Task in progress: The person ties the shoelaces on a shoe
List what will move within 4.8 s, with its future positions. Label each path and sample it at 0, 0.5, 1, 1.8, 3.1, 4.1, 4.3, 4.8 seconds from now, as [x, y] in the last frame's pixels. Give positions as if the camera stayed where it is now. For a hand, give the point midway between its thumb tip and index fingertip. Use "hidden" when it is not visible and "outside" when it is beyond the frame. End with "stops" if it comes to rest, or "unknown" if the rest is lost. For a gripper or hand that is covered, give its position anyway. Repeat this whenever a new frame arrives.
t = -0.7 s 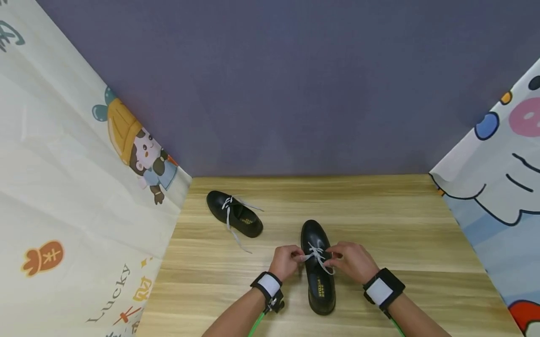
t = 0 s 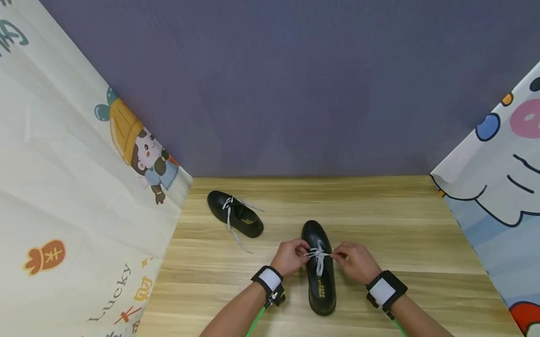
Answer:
right hand: [335, 259] [344, 258] [326, 270] [330, 263] [326, 246] [327, 268] [328, 268] [331, 262]

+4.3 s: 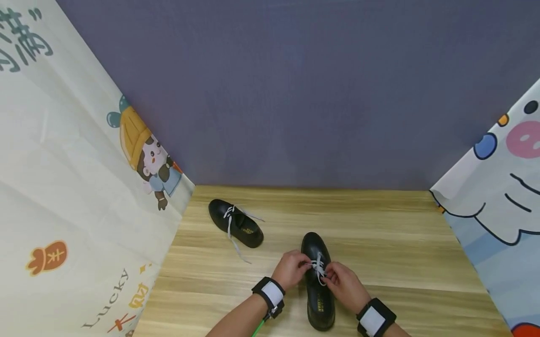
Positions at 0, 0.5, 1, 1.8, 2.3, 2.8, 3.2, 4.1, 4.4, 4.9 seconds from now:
right hand: [328, 279] [330, 273] [331, 277] [334, 276] [328, 278] [333, 275] [339, 276] [330, 286] stops

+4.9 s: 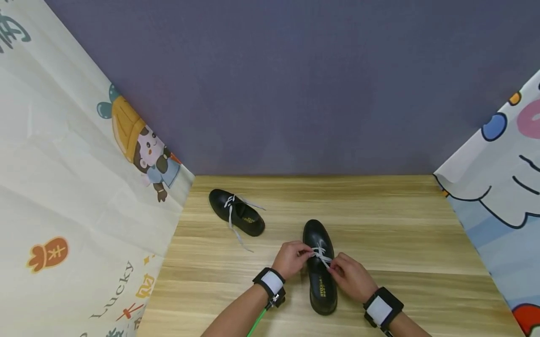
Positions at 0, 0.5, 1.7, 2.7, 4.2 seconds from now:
right hand: [334, 273] [334, 271] [321, 242] [329, 267] [337, 264]

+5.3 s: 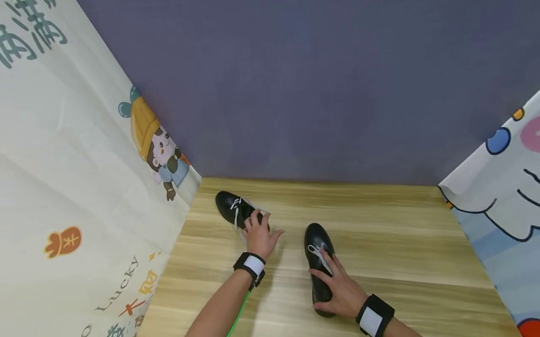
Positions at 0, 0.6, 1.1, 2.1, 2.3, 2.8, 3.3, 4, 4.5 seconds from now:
black leather shoe: [321, 268] [329, 246] [337, 229] [339, 220] stops
black leather shoe: [242, 213] [242, 214] [242, 214] [244, 216] [246, 217] [258, 227] [270, 245] [287, 268] [287, 271]
white shoelace: [319, 252] [327, 231] [337, 215] [339, 205] stops
white shoelace: [236, 205] [236, 205] [236, 205] [239, 206] [243, 207] [255, 215] [271, 231] [289, 255] [288, 255]
left hand: [279, 224] [272, 220] [270, 219] [269, 224] [271, 230] [279, 245] [290, 269] [308, 301] [291, 274]
right hand: [314, 291] [321, 262] [331, 240] [335, 230] [336, 229] [329, 233] [327, 244] [320, 251] [314, 250]

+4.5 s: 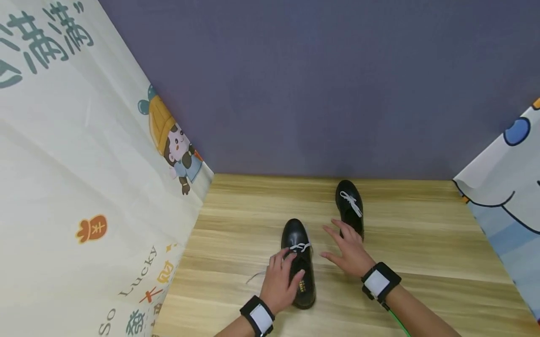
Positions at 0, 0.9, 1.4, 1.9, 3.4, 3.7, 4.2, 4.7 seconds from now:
left hand: [303, 265] [291, 257] [292, 256] [293, 257] [292, 259] [294, 262] [292, 262] [295, 259]
right hand: [325, 242] [311, 252] [316, 252] [342, 229] [314, 258] [316, 259] [322, 261] [325, 266]

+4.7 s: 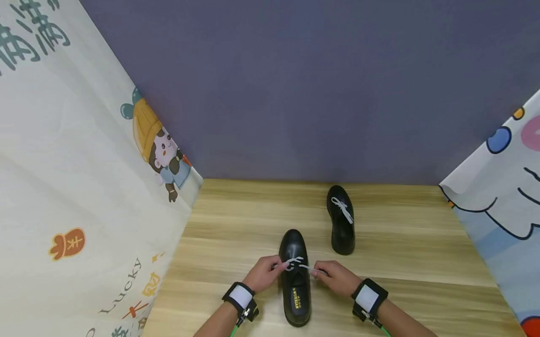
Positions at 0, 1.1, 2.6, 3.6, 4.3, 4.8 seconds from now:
white shoelace: [295, 263] [295, 262] [294, 259] [294, 252] [294, 256] [294, 260]
left hand: [285, 270] [284, 261] [283, 244] [296, 250] [296, 254] [295, 256]
right hand: [315, 278] [313, 267] [313, 243] [299, 252] [295, 262] [296, 263]

